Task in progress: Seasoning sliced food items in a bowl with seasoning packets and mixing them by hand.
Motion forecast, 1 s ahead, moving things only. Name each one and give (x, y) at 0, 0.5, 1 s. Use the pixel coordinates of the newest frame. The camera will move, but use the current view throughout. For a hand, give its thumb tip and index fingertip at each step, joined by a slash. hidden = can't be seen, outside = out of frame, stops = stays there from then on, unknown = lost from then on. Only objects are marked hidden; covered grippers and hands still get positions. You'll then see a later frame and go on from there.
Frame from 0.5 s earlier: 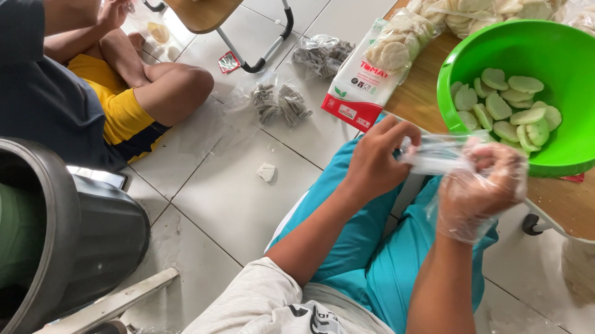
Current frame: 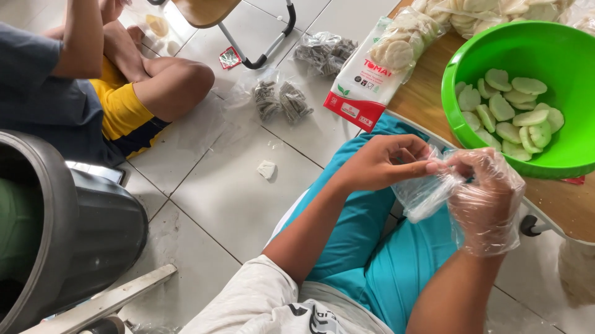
small clear plastic bag: (425, 187) (417, 185) (414, 160)
left hand: (432, 171)/(431, 162) (426, 157)/(437, 159) (416, 136)/(425, 122)
right hand: (437, 157)/(449, 163) (420, 150)/(454, 120) (408, 151)/(444, 114)

